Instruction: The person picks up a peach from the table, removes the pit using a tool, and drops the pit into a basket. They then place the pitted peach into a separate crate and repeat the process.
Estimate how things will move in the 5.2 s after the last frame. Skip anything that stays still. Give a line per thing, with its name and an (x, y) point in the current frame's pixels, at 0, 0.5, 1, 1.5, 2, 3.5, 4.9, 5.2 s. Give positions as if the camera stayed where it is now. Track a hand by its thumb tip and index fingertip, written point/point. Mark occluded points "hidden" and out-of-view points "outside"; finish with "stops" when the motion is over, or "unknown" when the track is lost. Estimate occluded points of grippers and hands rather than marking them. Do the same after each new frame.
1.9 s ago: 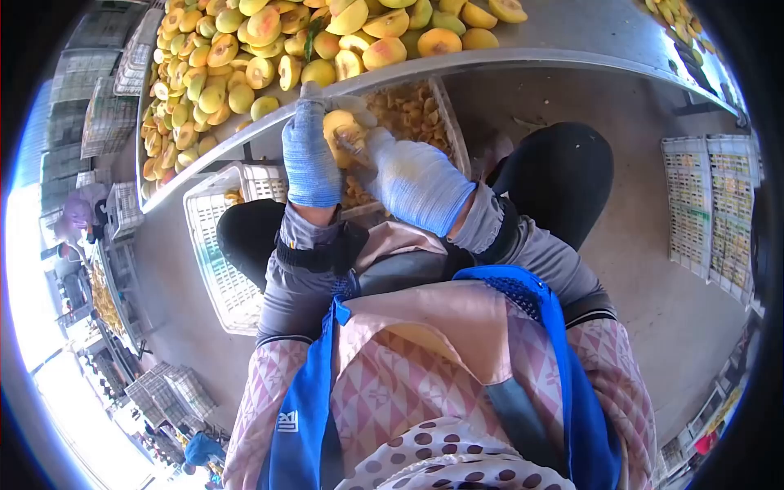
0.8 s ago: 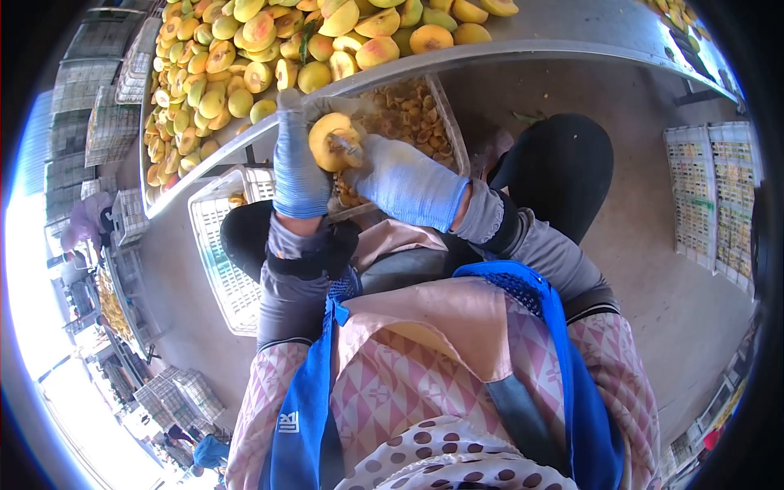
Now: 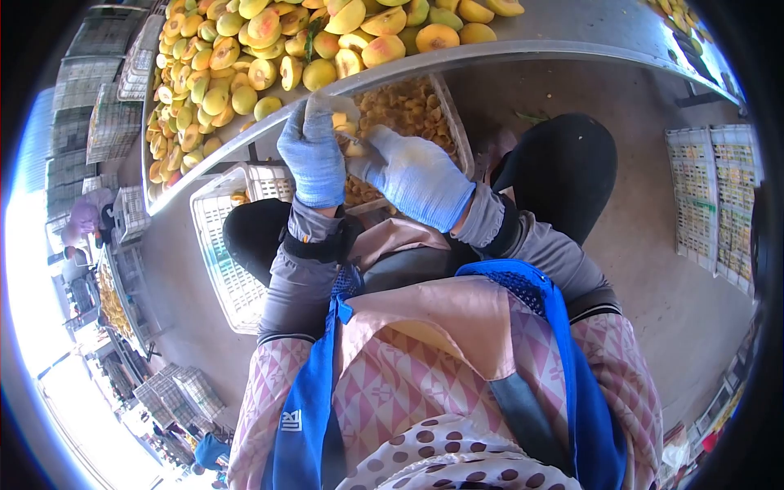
metal pitting tool: (354, 145) (360, 142) (368, 158) (360, 137) (347, 104) (322, 143) (336, 153) (334, 154)
red-blushed peach half: (265, 28) (265, 28) (265, 28) (257, 18) (302, 92) (294, 141) (321, 142) (320, 141)
left hand: (316, 98)/(330, 95) (300, 104)/(337, 104) (204, 211)/(198, 213) (276, 18)/(237, 13) (272, 84)/(296, 63) (259, 130)/(284, 117) (282, 117)/(316, 111) (287, 118)/(323, 113)
right hand: (355, 157)/(371, 148) (374, 150)/(378, 171) (373, 173)/(389, 155) (362, 154)/(381, 136) (344, 127)/(357, 106) (318, 166)/(332, 152) (337, 180)/(345, 155) (347, 178)/(352, 160)

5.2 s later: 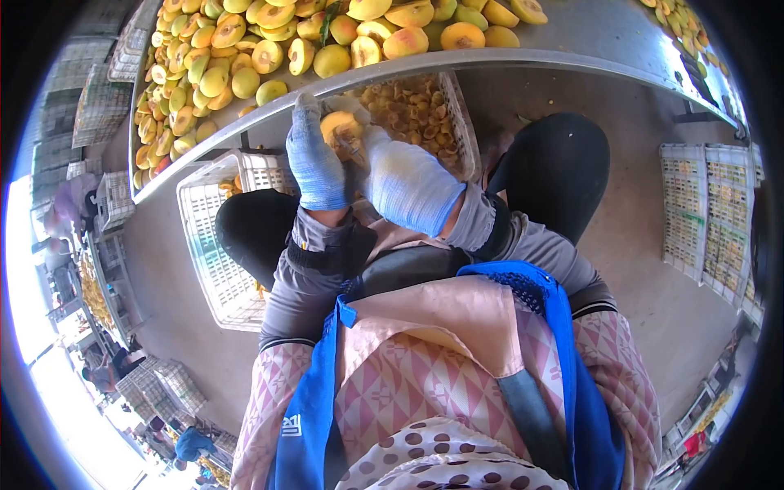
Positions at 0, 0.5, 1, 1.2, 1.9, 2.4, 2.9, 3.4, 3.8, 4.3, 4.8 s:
red-blushed peach half: (341, 132) (349, 130) (348, 133) (345, 132) (352, 129) (352, 129) (355, 131) (357, 133) (356, 126) (359, 129) (362, 133)
left hand: (309, 103)/(347, 102) (353, 113)/(355, 104) (323, 101)/(356, 101) (313, 106)/(348, 106) (330, 103)/(356, 106) (316, 97)/(355, 104) (322, 94)/(367, 112) (322, 94)/(353, 106) (327, 91)/(346, 100) (329, 96)/(354, 103) (337, 106)/(367, 110)
right hand: (366, 174)/(371, 155) (375, 169)/(378, 155) (377, 169)/(381, 151) (363, 178)/(365, 164) (373, 171)/(374, 154) (361, 182)/(358, 171) (367, 175)/(363, 166) (353, 177)/(354, 183) (380, 170)/(387, 152) (366, 169)/(370, 150) (362, 162)/(360, 158)

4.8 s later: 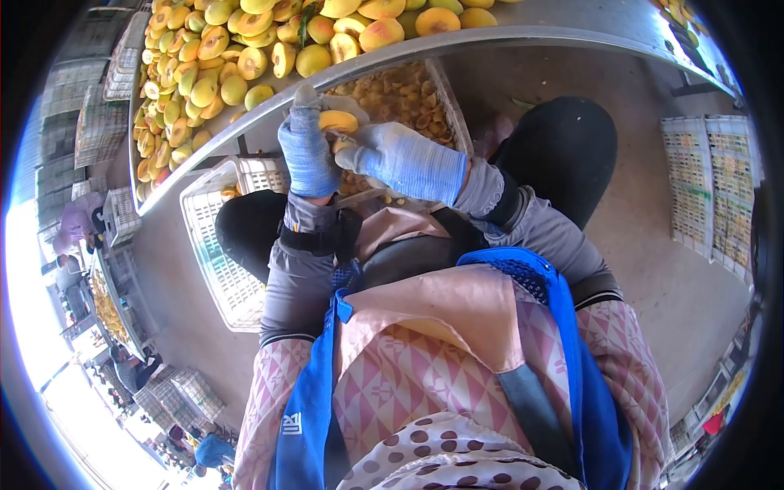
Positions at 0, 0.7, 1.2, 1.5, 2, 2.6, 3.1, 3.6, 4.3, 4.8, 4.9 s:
metal pitting tool: (344, 143) (360, 147) (370, 115) (369, 100) (384, 59) (372, 86) (355, 103) (353, 126) (355, 130) stops
red-blushed peach half: (338, 125) (195, 208) hidden hidden hidden hidden hidden hidden hidden hidden hidden
large yellow peach half: hidden outside outside outside (350, 39) (321, 104) (333, 94) (341, 105) (344, 110) (351, 110) (352, 109)
left hand: (310, 102)/(343, 103) (182, 188)/(187, 183) (332, 14)/(314, 2) (330, 6)/(308, 4) (344, 83)/(337, 52) (255, 100)/(314, 66) (277, 92)/(320, 65) (286, 86)/(336, 77) (295, 81)/(337, 78) (312, 81)/(344, 83) (317, 84)/(341, 83)
right hand: (340, 153)/(342, 151) (362, 161)/(379, 150) (378, 132)/(386, 125) (378, 113)/(388, 107) (380, 65)/(376, 75) (350, 103)/(354, 86) (356, 132)/(376, 113) (351, 151)/(368, 127) (351, 158)/(358, 134) (348, 162)/(354, 155) (354, 159)/(363, 178)

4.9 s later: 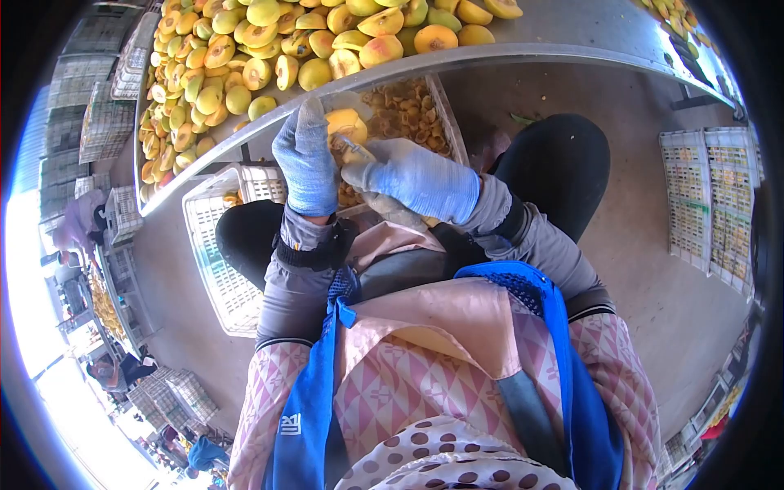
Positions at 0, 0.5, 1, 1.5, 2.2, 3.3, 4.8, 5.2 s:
metal pitting tool: (352, 149) (355, 141) (358, 154) (363, 130) (366, 128) (352, 114) (355, 139) (357, 145)
large yellow peach half: (345, 130) (351, 126) (343, 139) (297, 127) hidden hidden hidden hidden
yellow peach half: (287, 72) (287, 72) (287, 72) (287, 72) (284, 66) (324, 107) (342, 127) (345, 128)
left hand: (314, 103)/(339, 101) (334, 110)/(341, 101) (298, 111)/(341, 103) (307, 122)/(300, 107) (281, 82)/(283, 51) (305, 94)/(321, 76) (305, 98)/(338, 94) (315, 104)/(338, 99)
right hand: (347, 176)/(356, 193) (358, 164)/(361, 138) (361, 157)/(364, 170) (364, 148)/(379, 136) (368, 147)/(385, 137) (348, 145)/(366, 131) (352, 169)/(361, 139) (359, 171)/(363, 147)

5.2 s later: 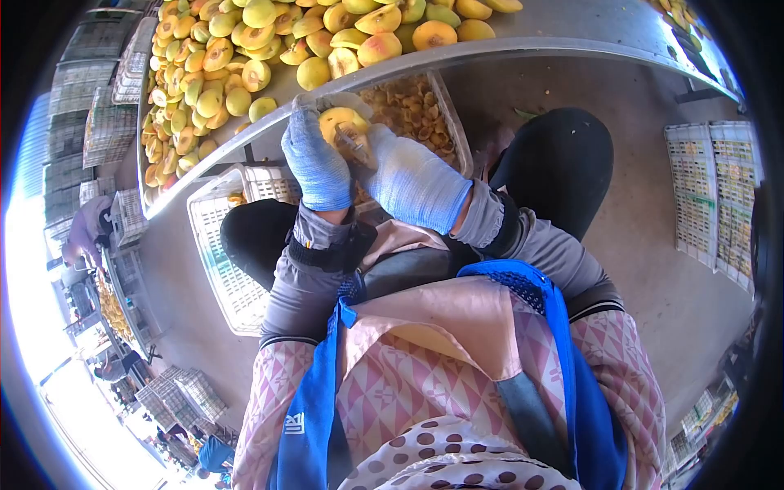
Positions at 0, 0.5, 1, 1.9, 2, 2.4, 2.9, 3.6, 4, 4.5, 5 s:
metal pitting tool: (356, 146) (356, 145) (355, 144) (355, 147) (354, 147) (352, 152) (346, 159) stops
yellow peach half: (343, 130) (345, 131) (343, 130) (345, 134) (345, 134) (342, 137) (336, 143) (333, 147) stops
left hand: (312, 106)/(336, 100) (312, 105)/(344, 102) (323, 105)/(343, 105) (340, 114)/(344, 115) (318, 110)/(340, 110) (310, 113)/(342, 108) (299, 116)/(333, 119) (299, 111)/(341, 119) (297, 113)/(339, 119) (296, 108)/(343, 116) (292, 115)/(343, 124)
right hand: (359, 172)/(363, 147) (374, 167)/(379, 147) (372, 172)/(377, 151) (375, 169)/(378, 155) (374, 171)/(377, 158) (371, 172)/(372, 157) (354, 182)/(362, 164) (352, 186)/(350, 159) (355, 186)/(360, 169) (365, 184)/(364, 174) (349, 207)/(343, 195)

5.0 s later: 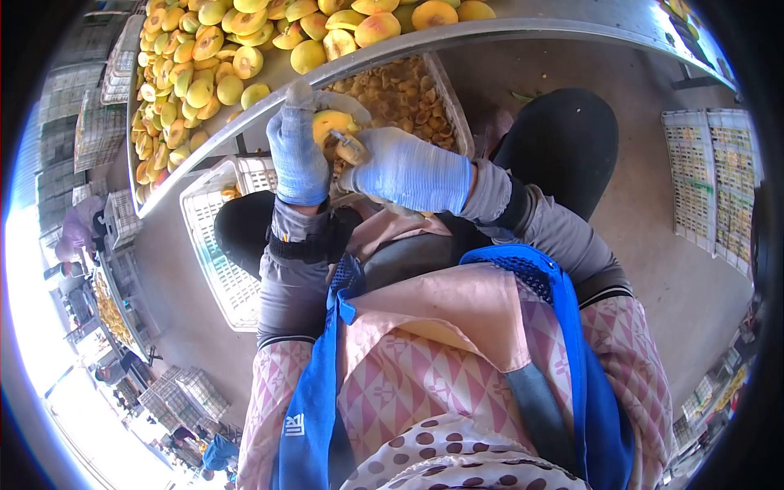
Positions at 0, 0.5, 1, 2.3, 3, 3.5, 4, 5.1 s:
metal pitting tool: (348, 147) (351, 152) (355, 155) (353, 145) (349, 156) (343, 151) (346, 163) (340, 99)
yellow peach half: (333, 129) (339, 129) (342, 136) (344, 122) (342, 133) (268, 157) hidden hidden
greenish-yellow peach half: (255, 97) (255, 97) (255, 97) (255, 97) (255, 97) (255, 97) (255, 97) (305, 98)
left hand: (290, 92)/(343, 103) (310, 90)/(347, 98) (313, 98)/(355, 113) (327, 96)/(332, 93) (324, 109)/(346, 112) (224, 137)/(257, 118) (195, 143)/(195, 143) (284, 81)/(299, 61)
right hand: (351, 191)/(344, 178) (372, 174)/(371, 149) (356, 191)/(355, 182) (366, 165)/(370, 145) (353, 175)/(337, 165) (353, 160)/(369, 174) (355, 182)/(361, 165) (340, 136)/(354, 127)

